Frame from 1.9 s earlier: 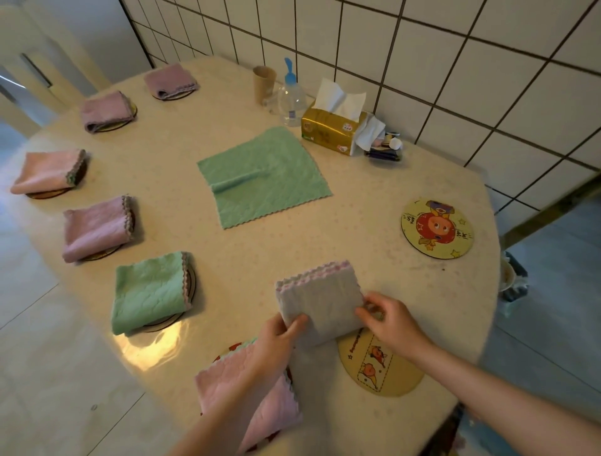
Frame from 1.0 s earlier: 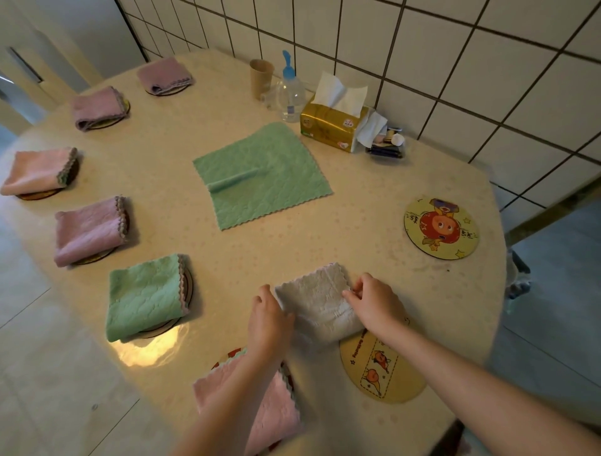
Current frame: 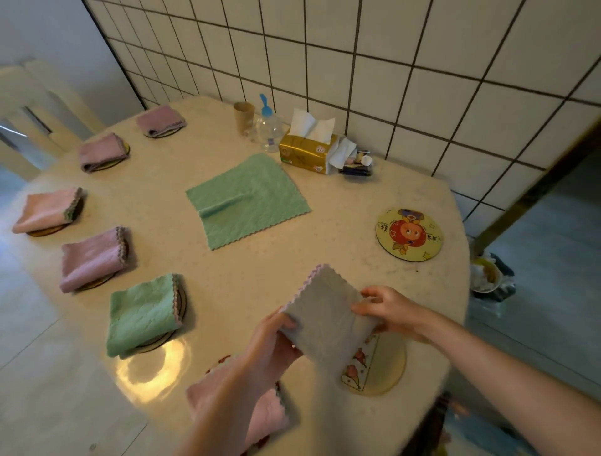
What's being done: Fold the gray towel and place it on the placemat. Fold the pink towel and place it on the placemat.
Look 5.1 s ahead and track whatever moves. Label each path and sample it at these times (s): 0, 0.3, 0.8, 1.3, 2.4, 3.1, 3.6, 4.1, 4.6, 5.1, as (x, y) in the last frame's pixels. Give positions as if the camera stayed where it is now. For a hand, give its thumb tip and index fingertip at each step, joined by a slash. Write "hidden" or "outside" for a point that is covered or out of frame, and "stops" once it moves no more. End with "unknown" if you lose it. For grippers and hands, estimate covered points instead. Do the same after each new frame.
gray towel: (329, 320) (369, 346) (365, 344) stops
pink and green two-sided towel: (249, 200) (249, 200) (249, 200) (249, 200) (260, 233) (275, 285) (279, 275) (280, 271) stops
left hand: (303, 328)/(313, 312) (353, 379)/(341, 377) (314, 365)/(315, 368) (223, 264)/(229, 250) (221, 287)/(220, 277) (211, 313)/(215, 310) (223, 265)/(221, 271) (224, 252)/(224, 257) (226, 263)/(217, 266) (263, 318)/(267, 293)
right hand: (347, 308)/(349, 302) (371, 318)/(373, 306) (362, 287)/(358, 281) (308, 233)/(298, 224) (314, 272)/(309, 267) (343, 298)/(343, 296) (334, 249)/(332, 247) (328, 238)/(331, 241) (338, 241)/(343, 234) (339, 294)/(308, 279)

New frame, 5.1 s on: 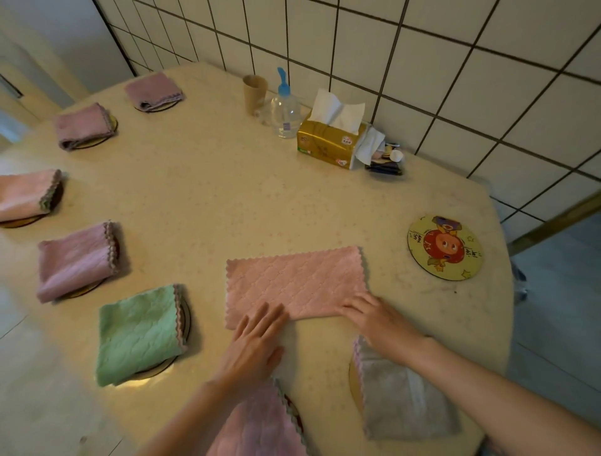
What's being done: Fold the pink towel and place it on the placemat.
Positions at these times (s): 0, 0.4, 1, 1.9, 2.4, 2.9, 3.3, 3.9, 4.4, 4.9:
pink and green two-sided towel: (296, 285) (296, 285) (303, 308) (274, 324) (276, 316) (278, 317) (278, 319) (311, 309) (416, 322) (466, 253)
left hand: (282, 344)/(284, 312) (261, 346)/(261, 325) (318, 359)/(322, 333) (247, 354)/(247, 368) (249, 318)/(241, 334) (239, 317)/(230, 320) (255, 303)/(257, 309) (289, 315)/(298, 294) (374, 335)/(372, 335) (437, 270)/(438, 274)
right hand: (370, 319)/(334, 298) (383, 328)/(355, 312) (325, 367)/(314, 366) (306, 325)/(301, 327) (302, 300)/(311, 308) (303, 299)/(314, 302) (295, 313)/(311, 299) (341, 310)/(337, 315) (454, 312)/(451, 304) (494, 225)/(498, 224)

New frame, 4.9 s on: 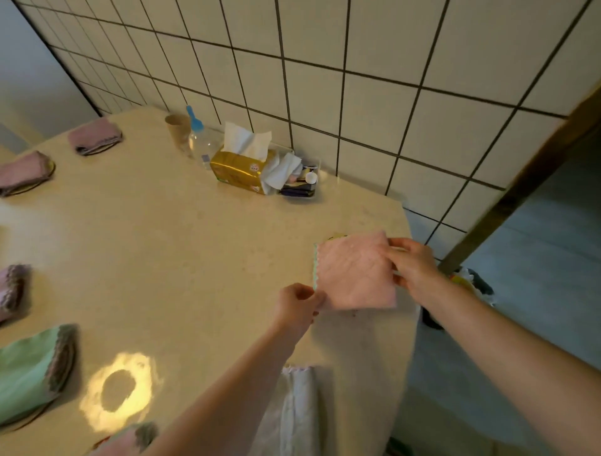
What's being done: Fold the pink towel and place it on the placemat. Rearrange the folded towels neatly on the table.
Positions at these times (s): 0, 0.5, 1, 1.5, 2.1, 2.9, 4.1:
gray towel: (289, 418) (289, 418) (289, 418) (289, 418) (279, 425) (268, 417) (273, 430)
pink and green two-sided towel: (355, 273) (354, 265) (353, 265) (355, 265) (353, 264) (347, 261) (353, 261)
left hand: (322, 293)/(319, 298) (331, 282)/(328, 289) (334, 296)/(339, 275) (281, 324)/(276, 303) (256, 420)/(234, 423) (266, 442)/(255, 425) outside
right hand: (378, 242)/(380, 241) (371, 235)/(375, 237) (374, 254)/(372, 241) (378, 255)/(383, 238) (370, 253)/(385, 258) (361, 272)/(358, 259) (218, 416)/(216, 410)

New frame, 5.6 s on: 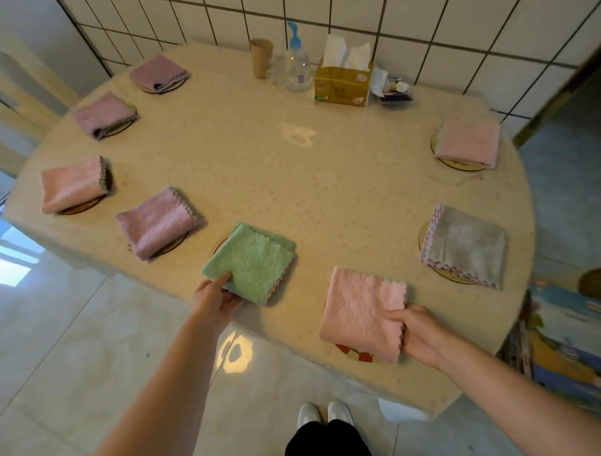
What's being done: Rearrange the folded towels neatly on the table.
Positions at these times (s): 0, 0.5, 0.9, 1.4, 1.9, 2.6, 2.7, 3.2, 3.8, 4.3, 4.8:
mauve folded towel: (157, 223) (157, 223) (157, 223) (157, 223) (157, 223) (161, 219) (162, 221) (166, 227) (164, 226) (151, 203) (157, 220)
peach folded towel: (74, 184) (74, 184) (74, 184) (74, 184) (74, 184) (74, 184) (74, 184) (74, 184) (75, 181) (79, 178) (88, 192)
left hand: (232, 276)/(228, 275) (227, 278)/(216, 279) (252, 257)/(257, 234) (251, 233)/(256, 232) (262, 235)/(267, 234) (171, 248)/(171, 239) (139, 244)/(139, 236) (69, 215)/(62, 208) (75, 185)/(82, 189) (66, 183)/(76, 182) (64, 202)/(69, 199)
right hand: (379, 316)/(374, 304) (383, 314)/(381, 306) (396, 307)/(407, 289) (395, 297)/(399, 287) (390, 298)/(394, 287) (301, 233)/(296, 228) (265, 228)/(263, 223) (177, 211)/(185, 211) (158, 206)/(174, 209) (149, 201)/(156, 192) (161, 233)/(166, 221)

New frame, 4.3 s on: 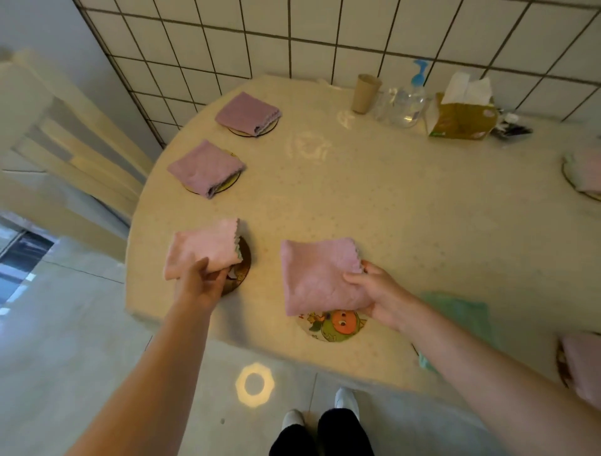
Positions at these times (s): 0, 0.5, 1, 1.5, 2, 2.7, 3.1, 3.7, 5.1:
mauve folded towel: (323, 276) (325, 293) (332, 301) (334, 302) (334, 302) hidden hidden hidden hidden
peach folded towel: (204, 248) (208, 261) (205, 261) (210, 267) (218, 274) (218, 274) (218, 274) hidden hidden
mauve folded towel: (206, 168) (206, 168) (206, 168) (206, 168) (206, 168) (208, 167) (207, 165) (204, 155) (209, 172)
left hand: (209, 261)/(208, 255) (206, 283)/(202, 277) (199, 278)/(192, 279) (173, 270)/(140, 263) (184, 205)/(180, 205) (193, 171)/(191, 176) (197, 166)/(194, 162) (191, 149)/(198, 146) (198, 160)/(198, 160)
right hand: (342, 278)/(339, 266) (348, 312)/(346, 296) (361, 319)/(356, 311) (365, 271)/(371, 258) (307, 197)/(306, 190) (258, 122)/(264, 128) (260, 115)/(262, 119) (248, 108)/(249, 104) (262, 127)/(264, 134)

